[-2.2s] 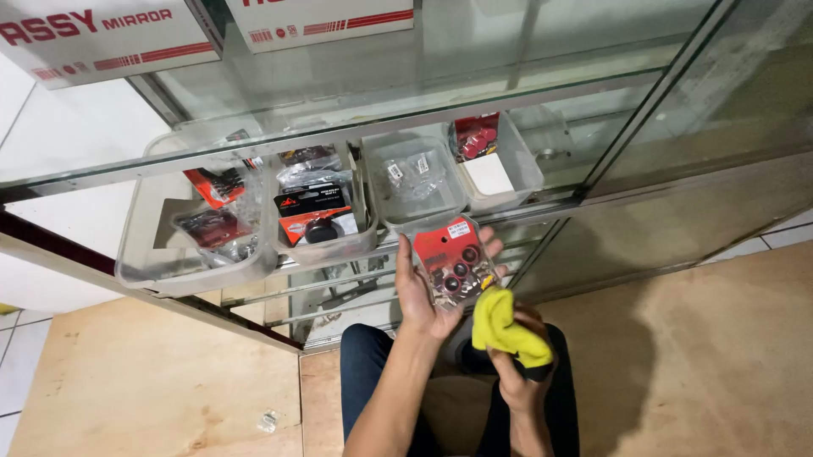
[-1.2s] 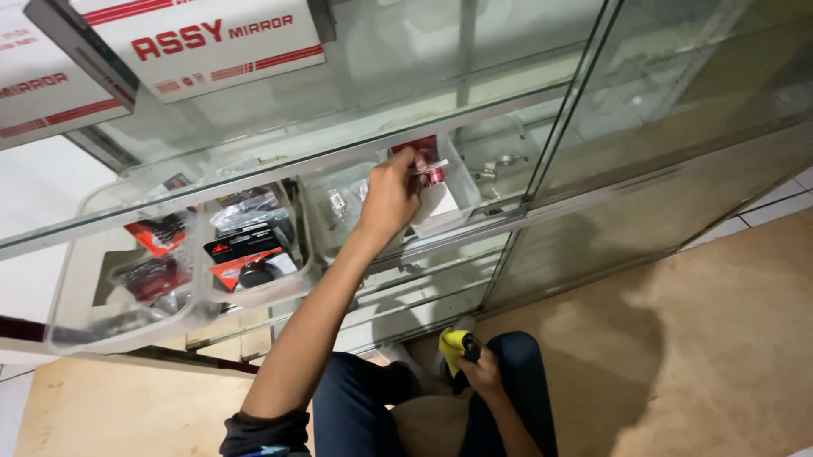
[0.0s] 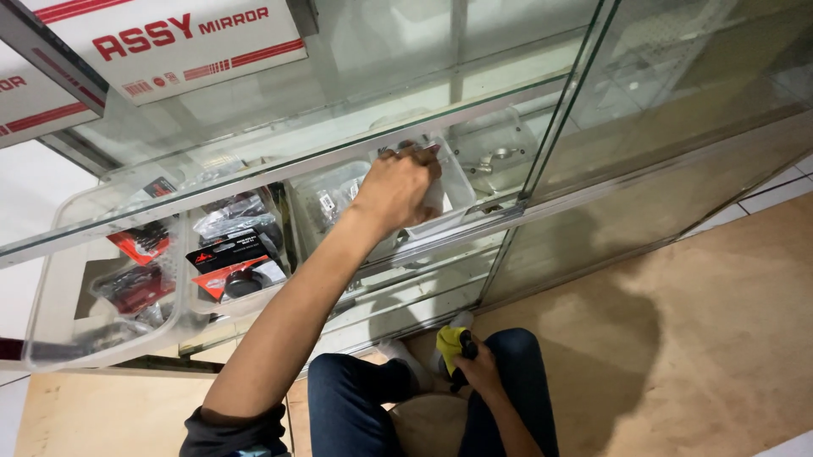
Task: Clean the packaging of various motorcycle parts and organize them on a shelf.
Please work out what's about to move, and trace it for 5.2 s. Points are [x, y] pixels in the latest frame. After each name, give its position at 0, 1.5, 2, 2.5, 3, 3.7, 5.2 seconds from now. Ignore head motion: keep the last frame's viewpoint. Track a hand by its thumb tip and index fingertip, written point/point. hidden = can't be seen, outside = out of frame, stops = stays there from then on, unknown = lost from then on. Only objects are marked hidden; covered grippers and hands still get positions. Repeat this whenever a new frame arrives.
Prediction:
red blister pack of round parts: [417, 154] [418, 158] [419, 153] [420, 150] [413, 136] stops
orange and white parts pack: [432, 198] [427, 198] [429, 193] [429, 193] [429, 193] [418, 165] [390, 170]
left hand: [429, 212]/[429, 177] [407, 172]/[414, 144] [408, 168]/[399, 128] [400, 164]/[397, 170] [418, 178]/[402, 167] [406, 157]/[394, 141] [141, 229]/[111, 212]

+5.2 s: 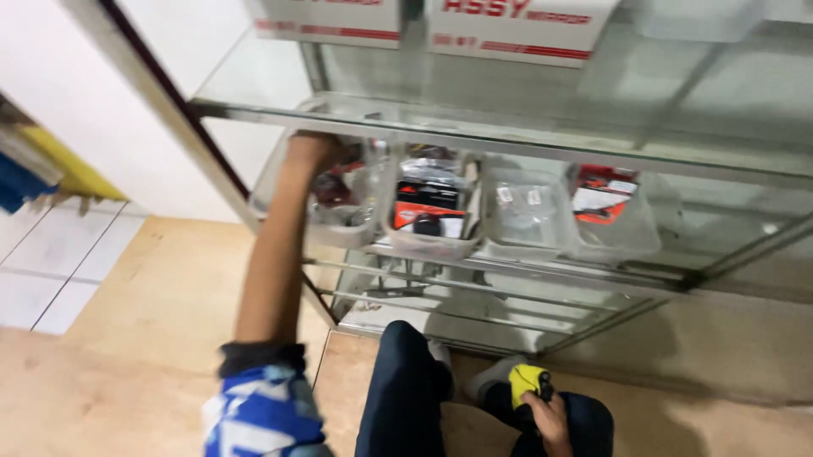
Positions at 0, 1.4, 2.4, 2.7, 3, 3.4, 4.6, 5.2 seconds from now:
yellow cloth with black handle: [528, 383] [528, 385] [568, 339] [529, 379] [625, 361] [533, 381] [603, 414] [520, 415]
orange and black spring pack: [338, 157] [374, 259] [537, 305] [553, 299] [550, 312] [548, 300] [563, 323] [549, 319]
left hand: [349, 148]/[334, 124] [365, 295]/[375, 252] [509, 301]/[553, 297] [511, 288]/[568, 290] [506, 297]/[558, 286] [508, 286]/[570, 281] [519, 294]/[595, 299] [497, 294]/[568, 289]
right hand: [524, 393]/[524, 384] [522, 392]/[522, 378] [556, 364]/[594, 323] [530, 392]/[544, 362] [607, 381]/[639, 351] [529, 397]/[547, 369] [566, 427]/[573, 404] outside/[527, 450]

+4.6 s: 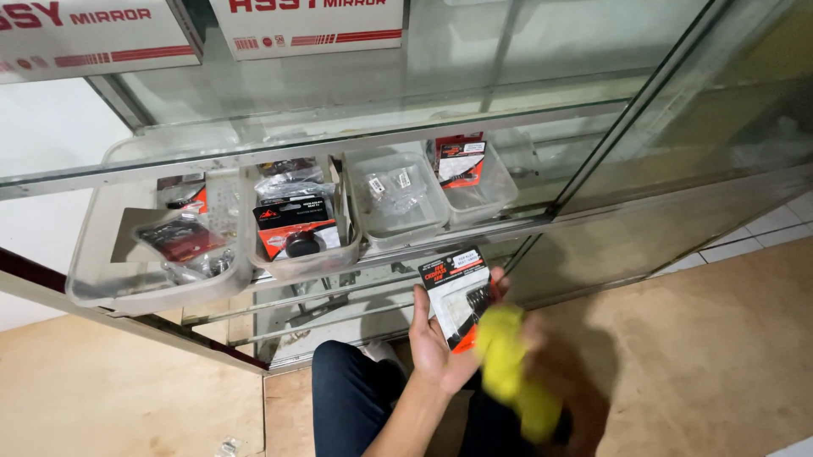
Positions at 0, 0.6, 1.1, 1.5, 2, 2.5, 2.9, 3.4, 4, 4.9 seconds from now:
yellow cloth with black handle: [513, 368] [451, 397] [483, 301] [426, 401] [486, 293] [444, 369] [481, 364] [479, 305] [503, 353] [494, 343]
orange and black spring pack: [460, 296] [447, 297] [463, 329] [450, 315] [463, 327] [447, 307] [432, 316] [438, 331] [428, 323] [429, 320]
left hand: [414, 284]/[479, 263] [394, 293]/[454, 263] [429, 314]/[472, 297] [393, 301]/[464, 283] [427, 306]/[471, 299] [397, 295]/[472, 295] [413, 300]/[447, 282] [418, 306]/[443, 301] [403, 304]/[427, 296] [403, 301]/[436, 285]
right hand: [488, 393]/[486, 371] [460, 451]/[466, 428] [497, 338]/[494, 290] [447, 432]/[429, 390] [503, 314]/[498, 277] [455, 397]/[429, 368] [503, 385]/[488, 354] [496, 315]/[489, 291] [515, 372]/[521, 341] [500, 363]/[499, 318]

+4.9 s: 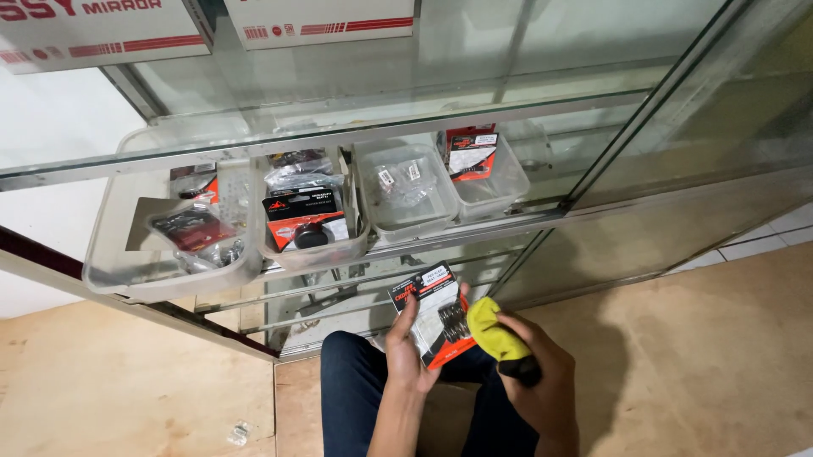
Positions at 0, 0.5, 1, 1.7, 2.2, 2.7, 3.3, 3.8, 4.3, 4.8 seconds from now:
yellow cloth with black handle: [500, 339] [516, 332] [483, 345] [485, 348] [509, 342] [462, 373] [477, 347] [518, 356] [492, 367] [484, 330]
orange and black spring pack: [436, 315] [436, 311] [427, 301] [427, 304] [428, 301] [428, 294] [431, 296] [434, 300] [432, 307] [440, 302]
left hand: [410, 295]/[443, 279] [408, 294]/[439, 276] [402, 287]/[429, 264] [400, 290]/[433, 268] [399, 289]/[430, 266] [392, 282]/[433, 260] [400, 281]/[436, 260] [410, 278]/[437, 268] [416, 283]/[433, 282] [422, 280]/[438, 277]
right hand: [507, 359]/[506, 313] [515, 359]/[516, 313] [484, 367]/[490, 319] [489, 369]/[494, 322] [506, 364]/[514, 319] [471, 394]/[463, 347] [477, 369]/[489, 323] [510, 386]/[521, 347] [506, 388]/[501, 346] [490, 353]/[491, 309]

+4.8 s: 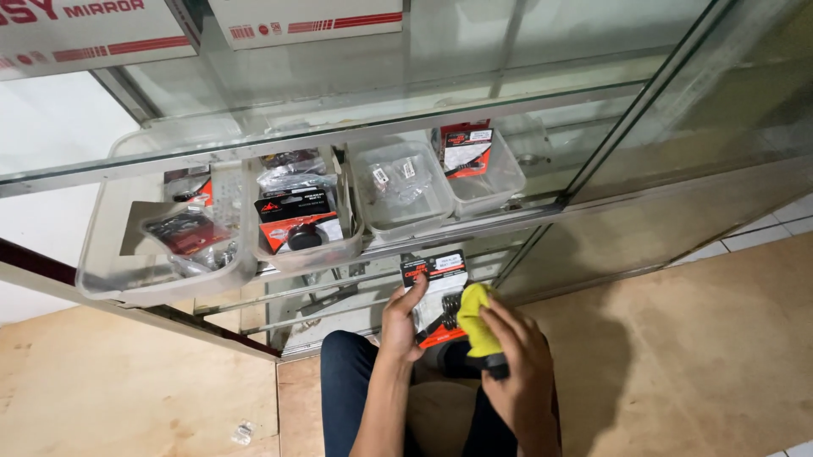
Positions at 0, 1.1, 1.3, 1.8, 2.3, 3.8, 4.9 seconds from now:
yellow cloth with black handle: [481, 326] [458, 347] [446, 388] [471, 343] [504, 338] [524, 326] [479, 343]
orange and black spring pack: [438, 298] [453, 289] [455, 295] [453, 291] [441, 296] [451, 334] [442, 349]
left hand: [420, 277]/[436, 274] [439, 273]/[465, 275] [438, 272]/[469, 276] [437, 277]/[473, 273] [422, 280]/[439, 241] [447, 351]/[443, 321] [460, 352]/[451, 330]
right hand: [488, 349]/[488, 305] [473, 376]/[463, 330] [454, 402]/[444, 368] [476, 364]/[476, 330] [499, 355]/[513, 331] [523, 344]/[528, 314] [487, 359]/[481, 329]

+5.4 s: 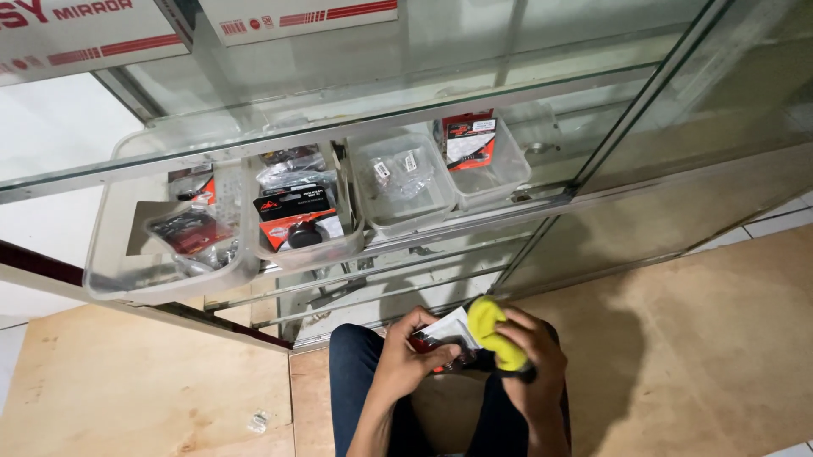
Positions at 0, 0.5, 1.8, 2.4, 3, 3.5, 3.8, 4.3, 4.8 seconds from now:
yellow cloth with black handle: [497, 334] [489, 330] [464, 352] [510, 336] [490, 361] [476, 362] [467, 368] [464, 342] [466, 312]
orange and black spring pack: [447, 339] [441, 325] [439, 302] [439, 305] [425, 317] [441, 325] [431, 330] [427, 333] [439, 337]
left hand: [458, 349]/[443, 333] [453, 359]/[450, 312] [441, 322]/[413, 281] [426, 326]/[449, 272] [380, 321]/[428, 276] [402, 310]/[439, 292] [391, 317]/[436, 295] [393, 324]/[422, 297] [397, 321]/[431, 297]
right hand: [506, 347]/[505, 323] [486, 343]/[489, 316] [474, 370]/[471, 320] [513, 351]/[526, 325] [488, 380]/[490, 346] [487, 394]/[471, 350] [479, 384]/[464, 356] [478, 361]/[460, 344] [482, 328]/[459, 309]

